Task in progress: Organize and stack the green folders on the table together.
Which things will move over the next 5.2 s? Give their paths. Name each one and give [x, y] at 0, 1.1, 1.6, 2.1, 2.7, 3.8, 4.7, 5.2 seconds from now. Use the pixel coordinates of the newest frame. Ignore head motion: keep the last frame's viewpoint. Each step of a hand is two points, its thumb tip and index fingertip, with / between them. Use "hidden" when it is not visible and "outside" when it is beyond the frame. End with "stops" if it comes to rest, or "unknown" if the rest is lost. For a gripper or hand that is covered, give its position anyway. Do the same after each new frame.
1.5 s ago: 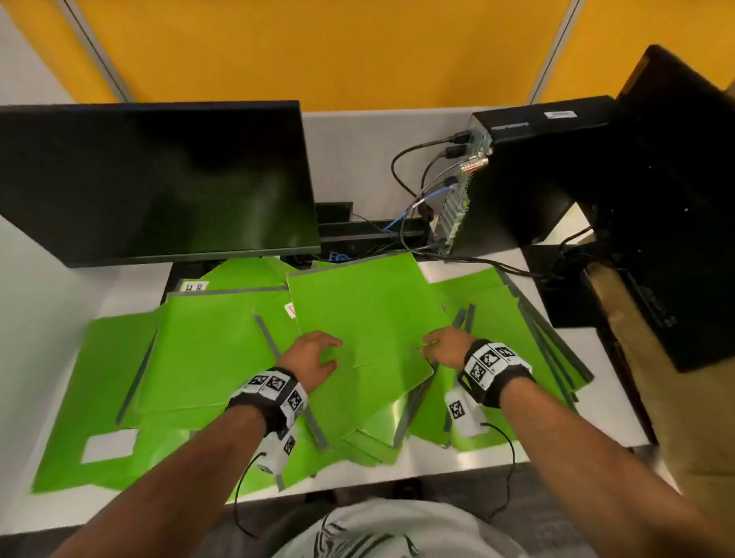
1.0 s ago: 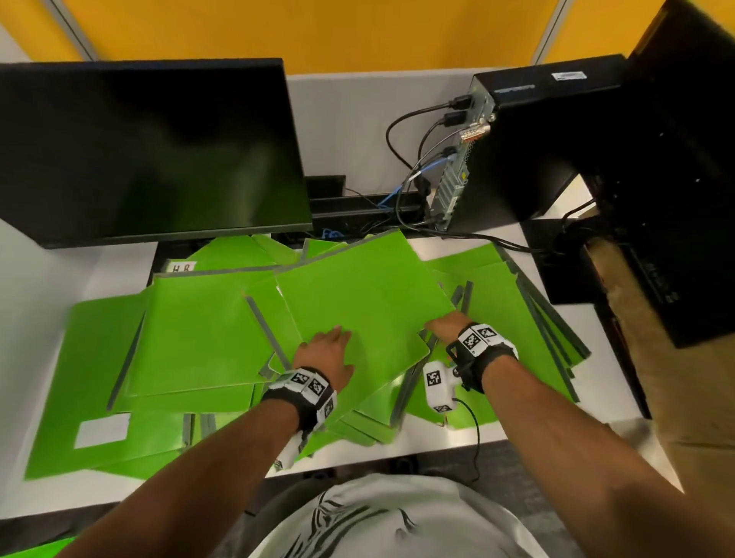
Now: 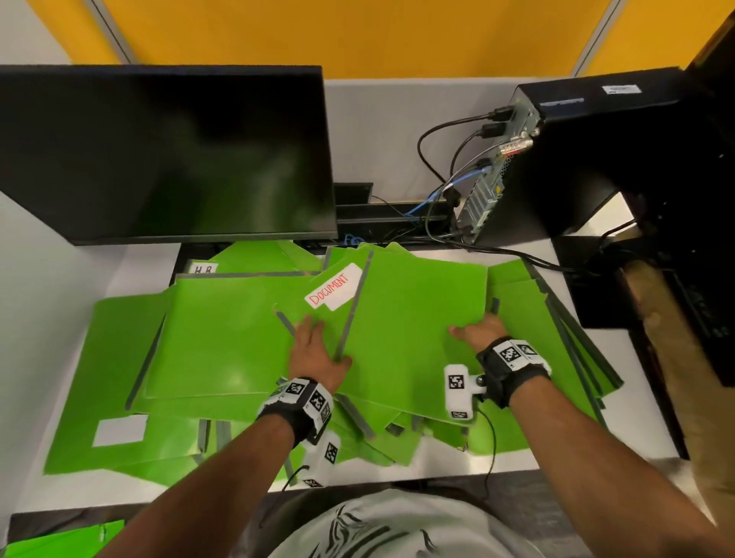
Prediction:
green folder with grey spine: [411, 334] [308, 370] [331, 375] [325, 372] [332, 293] hidden hidden hidden
glossy green folder with grey spine: hidden [402, 319] [407, 297] [465, 336] [392, 337] [365, 376] [340, 332] [301, 346]
pale green folder with grey spine: hidden hidden hidden [396, 266] [396, 266] [396, 266] [424, 321] [428, 337]
left hand: [352, 357]/[318, 319] [265, 348]/[240, 341] [285, 347]/[261, 341] [276, 348]/[266, 333] [347, 311]/[328, 297] [333, 348]/[294, 313] [294, 297]/[281, 299] [258, 308]/[245, 313]
right hand: [446, 329]/[463, 323] [425, 321]/[466, 328] [414, 325]/[426, 332] [527, 291]/[516, 272] [353, 315]/[333, 317] [392, 298]/[394, 284] [435, 309]/[454, 286] [480, 331]/[508, 294]

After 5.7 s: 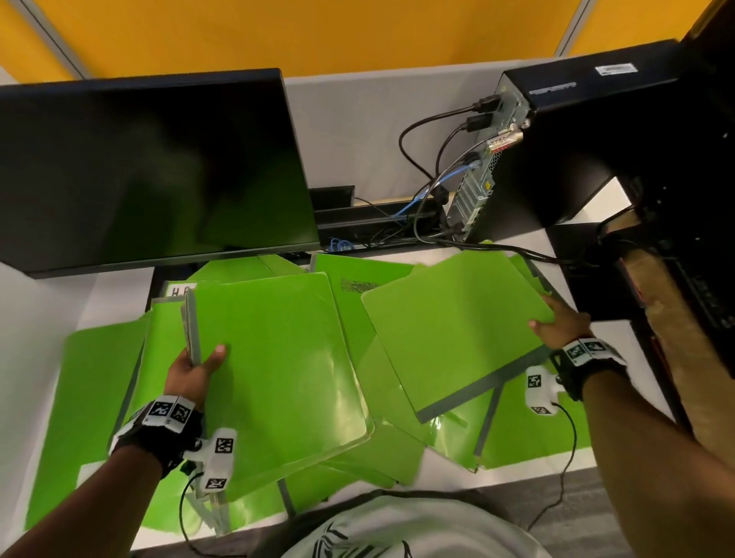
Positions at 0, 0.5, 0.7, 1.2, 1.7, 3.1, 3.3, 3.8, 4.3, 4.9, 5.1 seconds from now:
glossy green folder with grey spine: [276, 374] [269, 381] [271, 383] [296, 370] [326, 373] [371, 452] [416, 408] hidden hidden hidden hidden
pale green folder with grey spine: [459, 330] [430, 362] [428, 364] [443, 302] [373, 249] [341, 336] [343, 345] [343, 352] stops
bunch of plain green folders: [528, 426] [528, 426] [528, 426] [528, 426] [528, 426] [528, 426] [528, 426] [528, 426] [505, 379] [510, 354] [514, 349]
left hand: [227, 344]/[213, 350] [223, 347]/[208, 353] [222, 350]/[208, 356] [245, 342]/[232, 344] [243, 328]/[260, 343] [310, 331]/[290, 346] [309, 339]/[281, 346] [315, 339]/[257, 316] [297, 331]/[269, 334] [292, 336]/[271, 347] [292, 336]/[270, 348]
right hand: [531, 324]/[543, 297] [483, 311]/[486, 286] [466, 324]/[482, 287] [485, 257]/[487, 229] [478, 259]/[480, 249] [396, 382]/[408, 402] [429, 332]/[449, 312] [396, 334]/[420, 313] [515, 332]/[536, 309] [533, 324]/[571, 321] [519, 317]/[559, 309]

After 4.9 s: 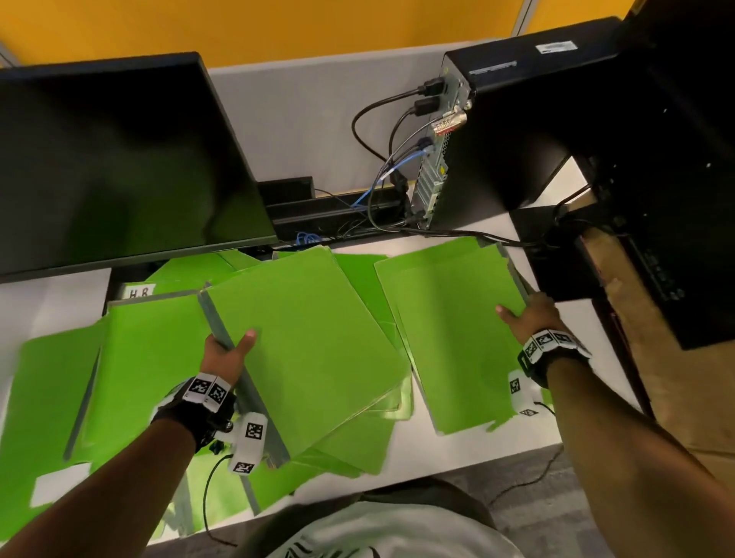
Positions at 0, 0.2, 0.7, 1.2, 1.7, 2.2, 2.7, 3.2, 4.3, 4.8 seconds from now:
pale green folder with grey spine: [307, 351] [308, 350] [310, 352] [303, 368] [303, 438] hidden hidden hidden hidden hidden
bunch of plain green folders: [454, 336] [455, 330] [457, 343] [338, 323] hidden outside outside [50, 386] [109, 408] [268, 385]
green folder labelled SECURITY: hidden hidden hidden [428, 317] [428, 317] [428, 317] [428, 317] [428, 317] [428, 317] [481, 326]
left hand: [254, 332]/[232, 345] [253, 332]/[232, 345] [253, 331]/[234, 341] [249, 336]/[228, 339] [225, 325]/[231, 323] [258, 369]/[237, 336] [255, 375]/[240, 332] [265, 375]/[238, 345] [279, 372]/[231, 331] [278, 355]/[257, 336]
right hand: [496, 308]/[534, 302] [482, 302]/[522, 292] [496, 290]/[501, 279] [413, 243]/[398, 225] [269, 322]/[260, 313] [325, 287]/[340, 245] [347, 280]/[373, 262] [331, 301]/[343, 276] [366, 326]/[368, 293] [414, 310]/[414, 294]

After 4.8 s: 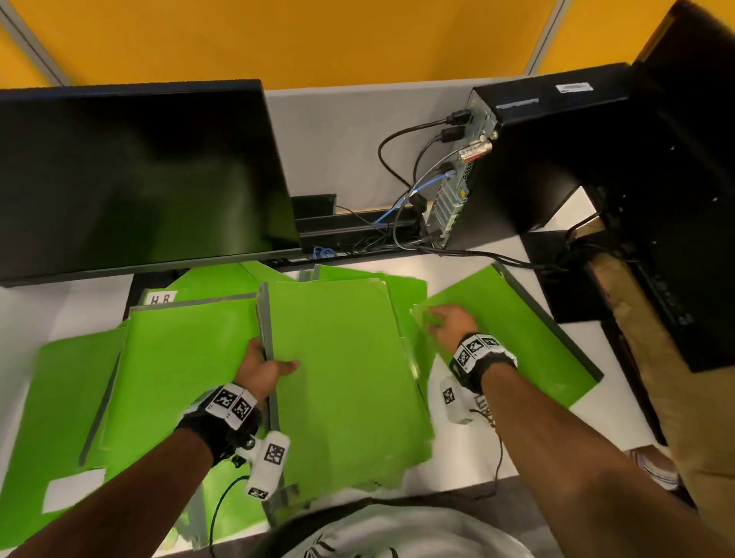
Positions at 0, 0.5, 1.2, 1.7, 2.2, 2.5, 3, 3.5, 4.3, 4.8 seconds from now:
bunch of plain green folders: [345, 382] [342, 373] [342, 377] [341, 379] [305, 392] [329, 467] hidden hidden hidden hidden
green folder labelled SECURITY: [517, 339] [502, 362] [483, 387] [518, 320] [359, 369] [319, 339] [311, 356] [339, 382] [372, 380] [398, 376]
green folder with scuff mark: hidden hidden hidden hidden hidden hidden hidden hidden [268, 331] [288, 360]
left hand: [298, 365]/[278, 346] [296, 348]/[270, 337] [297, 347]/[279, 354] [297, 347]/[273, 347] [297, 342]/[274, 338] [253, 326]/[251, 317] [297, 381]/[258, 319] [312, 377]/[274, 323] [327, 341]/[303, 327] [291, 371]/[259, 356]
right hand: [431, 326]/[430, 310] [529, 389]/[554, 342] [504, 376]/[556, 356] [533, 264]/[537, 257] [346, 313]/[341, 302] [294, 358]/[288, 354] [375, 322]/[401, 309] [374, 328]/[407, 331] [407, 334]/[410, 326] [436, 328]/[436, 318]

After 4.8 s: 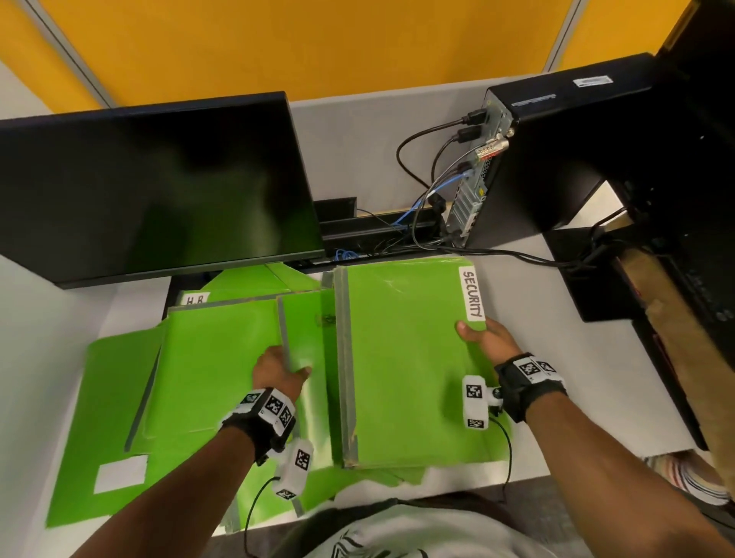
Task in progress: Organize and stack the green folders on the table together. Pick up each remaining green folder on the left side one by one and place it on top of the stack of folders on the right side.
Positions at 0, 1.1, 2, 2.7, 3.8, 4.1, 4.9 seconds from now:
green folder labelled SECURITY: [416, 362] [443, 369] [426, 376] [429, 367] [487, 356] [481, 354] [405, 376]
shiny plain green folder: [216, 368] [216, 368] [216, 368] [216, 368] [315, 370] [332, 364] [329, 309]
green folder with scuff mark: [312, 357] [356, 332] [338, 331] hidden hidden hidden hidden
left hand: [315, 367]/[285, 352] [356, 345]/[316, 325] [343, 338]/[341, 331] [338, 317]/[339, 310] [320, 318]/[293, 282] [313, 315]/[283, 300] [339, 333]/[321, 327]
right hand: [456, 326]/[457, 316] [487, 343]/[491, 340] [467, 346]/[471, 341] [467, 335]/[470, 328] [536, 337]/[531, 337] [524, 323]/[519, 325] [453, 348]/[459, 350]

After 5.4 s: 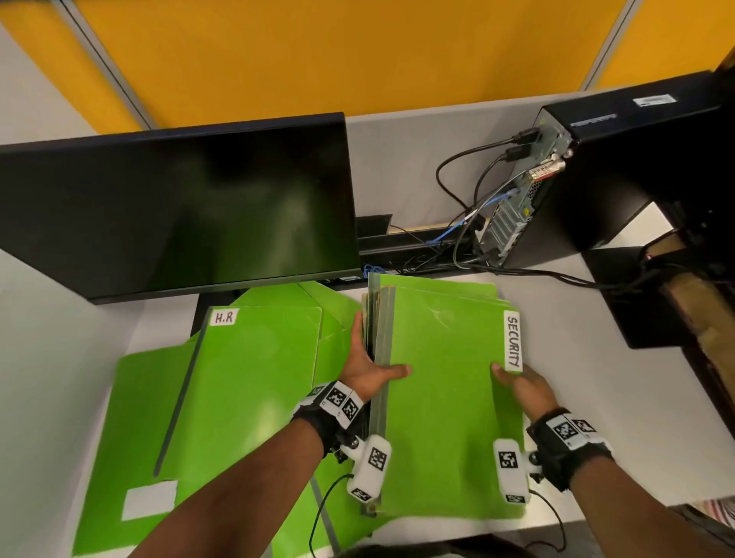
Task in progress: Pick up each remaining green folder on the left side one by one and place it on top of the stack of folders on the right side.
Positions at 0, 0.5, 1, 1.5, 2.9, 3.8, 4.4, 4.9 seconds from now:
green folder labelled SECURITY: [448, 403] [462, 408] [484, 402] [468, 390] [436, 411] [481, 402] [495, 409] [541, 349]
green folder labelled H.R: [247, 389] [247, 389] [247, 389] [276, 403] hidden hidden hidden hidden
green folder with torn label: hidden hidden hidden hidden [296, 409] [327, 437] [363, 314] [495, 406]
left hand: [414, 370]/[360, 314] [415, 350]/[357, 317] [377, 340]/[367, 328] [258, 392]/[191, 393] [395, 402]/[341, 378] [297, 412]/[244, 422] [304, 319]/[279, 307] [409, 415]/[405, 425]
right hand: [491, 368]/[497, 365] [494, 359]/[501, 349] [506, 352]/[512, 355] [497, 336]/[503, 335] [468, 359]/[472, 351] [503, 359]/[513, 354] [514, 360]/[527, 354] [567, 337]/[549, 342]

